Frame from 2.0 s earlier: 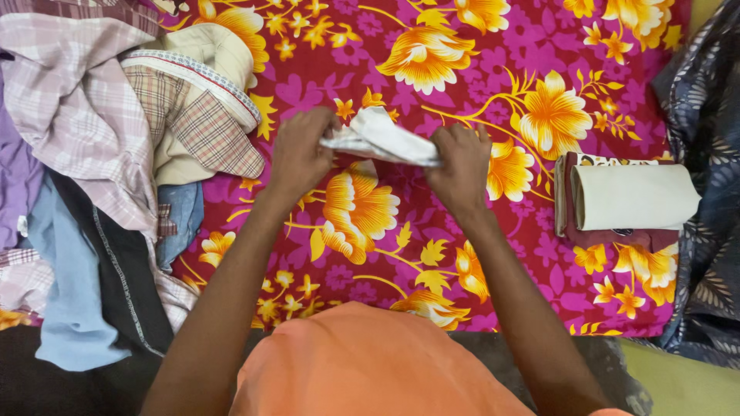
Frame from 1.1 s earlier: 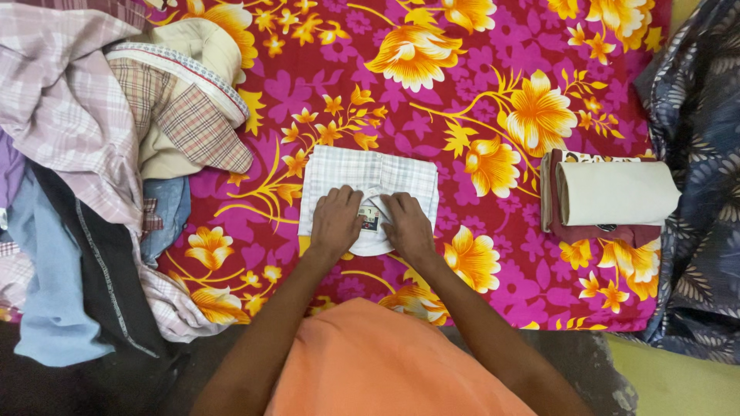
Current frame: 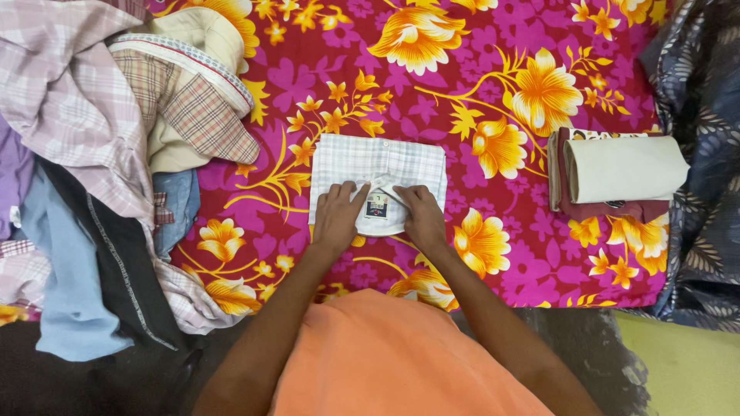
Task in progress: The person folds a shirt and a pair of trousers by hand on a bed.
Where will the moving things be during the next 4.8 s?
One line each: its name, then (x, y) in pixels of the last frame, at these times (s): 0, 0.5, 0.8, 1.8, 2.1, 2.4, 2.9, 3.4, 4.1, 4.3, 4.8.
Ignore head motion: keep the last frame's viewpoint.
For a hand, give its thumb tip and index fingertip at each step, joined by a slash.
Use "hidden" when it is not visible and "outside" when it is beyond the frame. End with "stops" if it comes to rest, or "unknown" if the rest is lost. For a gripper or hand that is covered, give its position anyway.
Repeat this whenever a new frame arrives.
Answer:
white checked shirt: (378, 183) (380, 180) (379, 177) (378, 181) (378, 181) (380, 186) (408, 201) (542, 203) (626, 182) stops
left hand: (348, 218)/(368, 183) (375, 175)/(375, 170) (377, 168)/(382, 140) (322, 185)/(309, 158) (305, 188)/(300, 177) (330, 182)/(311, 190) (356, 205)/(354, 203) (487, 216)/(483, 212) (577, 174)/(555, 151) (621, 170)/(620, 135) (624, 191)/(626, 161)
right hand: (412, 214)/(396, 188) (394, 180)/(401, 164) (382, 165)/(390, 139) (422, 192)/(445, 166) (445, 206)/(456, 192) (433, 203)/(447, 196) (464, 207)/(461, 202) (600, 213)/(596, 204) (695, 168)/(703, 162) (658, 160)/(676, 141) (634, 174)/(644, 152)

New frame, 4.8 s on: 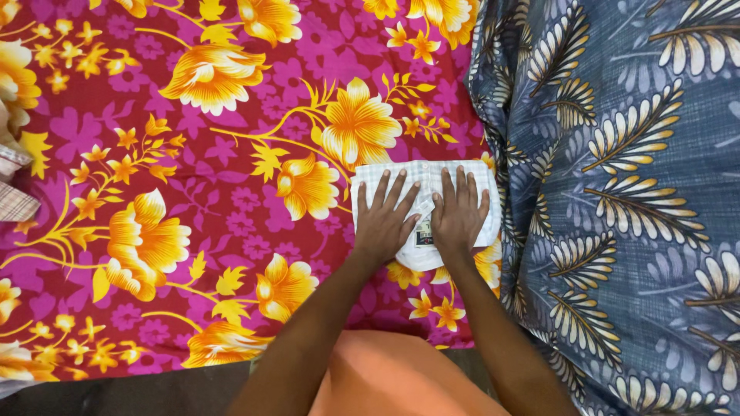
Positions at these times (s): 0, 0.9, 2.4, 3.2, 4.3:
cream trousers with plaid lining: (12, 173) (12, 173) (12, 173) outside (28, 223)
left hand: (419, 216)/(417, 183) (319, 227)/(313, 198) (119, 270)/(120, 253) outside/(10, 174) outside
right hand: (436, 195)/(445, 170) (374, 213)/(398, 190) (123, 282)/(116, 260) (103, 269)/(109, 255) (92, 173)/(99, 155)

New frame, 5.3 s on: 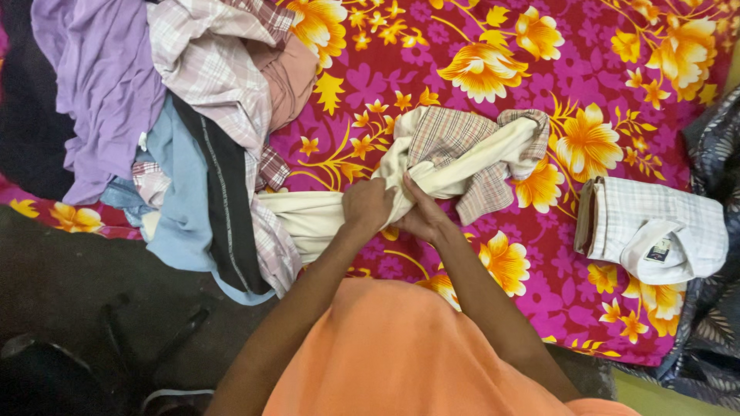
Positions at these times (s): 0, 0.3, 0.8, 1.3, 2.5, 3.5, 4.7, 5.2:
cream trousers with plaid lining: (430, 171) (425, 167) (464, 168) (468, 157) (438, 179) (427, 126) (395, 145) (396, 154)
left hand: (394, 191)/(382, 195) (371, 161)/(372, 186) (286, 182)/(273, 186) (389, 195)/(365, 155) (377, 152)/(390, 155) (388, 151)/(389, 151) (322, 142)/(335, 157) (329, 143)/(337, 158)
right hand: (406, 177)/(390, 181) (406, 172)/(398, 167) (546, 143)/(537, 119) (441, 166)/(440, 166) (426, 202)/(433, 203) (472, 188)/(494, 169) (434, 158)/(455, 144) (489, 163)/(464, 173)

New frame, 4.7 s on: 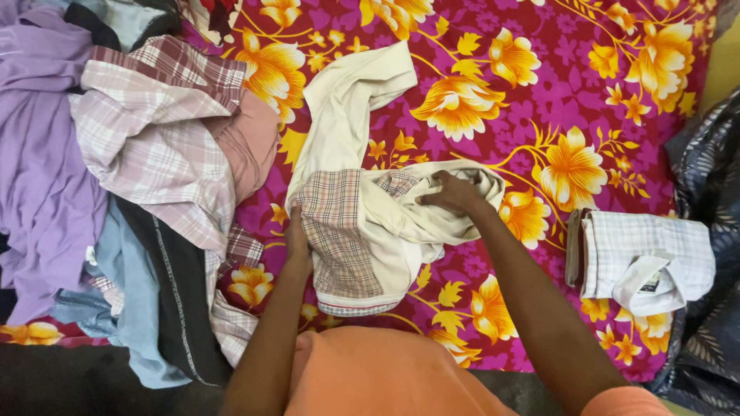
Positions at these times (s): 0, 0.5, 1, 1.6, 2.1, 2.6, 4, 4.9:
cream trousers with plaid lining: (376, 214) (378, 217) (387, 222) (395, 227) (418, 234) (423, 234) (418, 220) (425, 236)
left hand: (293, 203)/(310, 208) (301, 201)/(312, 207) (303, 204)/(312, 214) (329, 224)/(330, 224) (330, 192)/(312, 188) (361, 274)/(361, 247) (337, 242)/(345, 232) (334, 229)/(349, 218)
right hand: (419, 202)/(439, 178) (477, 196)/(451, 204) (595, 138)/(548, 124) (447, 255)/(446, 255) (531, 240)/(526, 227) (457, 273)/(484, 244) (500, 243)/(481, 238) (423, 285)/(416, 271)

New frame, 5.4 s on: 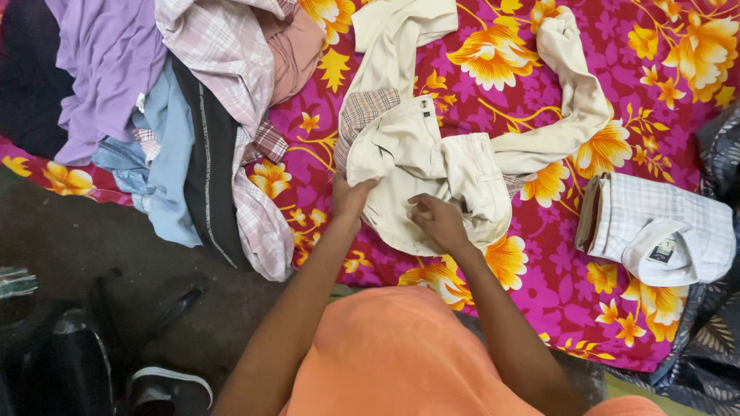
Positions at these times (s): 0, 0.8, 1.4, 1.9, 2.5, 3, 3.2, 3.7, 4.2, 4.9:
cream trousers with plaid lining: (422, 171) (433, 177) (422, 167) (411, 165) (409, 175) (411, 177) (411, 180) (426, 147) (415, 144) (409, 147)
left hand: (376, 180)/(351, 170) (394, 212)/(398, 186) (358, 158)/(378, 158) (335, 169)/(351, 165) (330, 155)/(334, 155) (402, 199)/(396, 188) (393, 221)/(387, 211) (366, 133)/(362, 130) (343, 156)/(328, 151) (333, 174)/(344, 170)
right hand: (409, 216)/(412, 202) (436, 187)/(448, 149) (426, 188)/(451, 153) (432, 177)/(446, 165) (480, 155)/(470, 162) (435, 178)/(449, 158) (441, 198)/(456, 175) (506, 144)/(502, 148) (482, 179)/(497, 166) (453, 147)/(454, 153)

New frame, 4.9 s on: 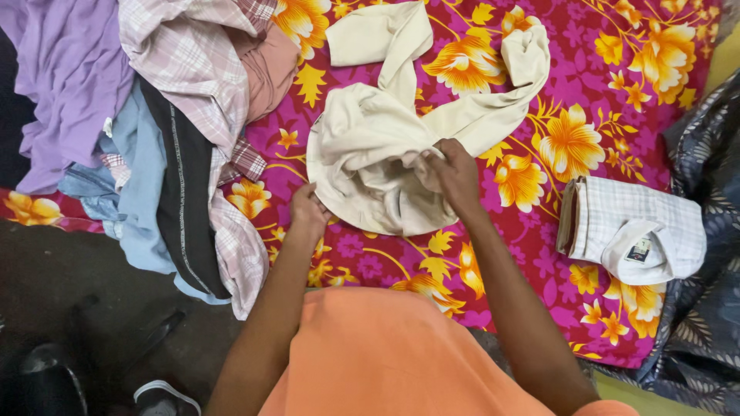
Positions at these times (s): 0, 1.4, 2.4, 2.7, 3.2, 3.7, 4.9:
cream trousers with plaid lining: (387, 156) (408, 161) (418, 142) (424, 145) (417, 153) (411, 154) (421, 153)
left hand: (313, 184)/(323, 180) (394, 174)/(400, 147) (367, 148)/(370, 141) (402, 164)/(409, 157) (393, 154)/(411, 125) (412, 188)/(405, 174) (388, 146)/(385, 125)
right hand: (429, 155)/(431, 161) (420, 181)/(427, 171) (484, 173)/(489, 172) (449, 181)/(450, 165) (418, 214)/(415, 210) (422, 190)/(428, 184) (460, 165)/(476, 145)

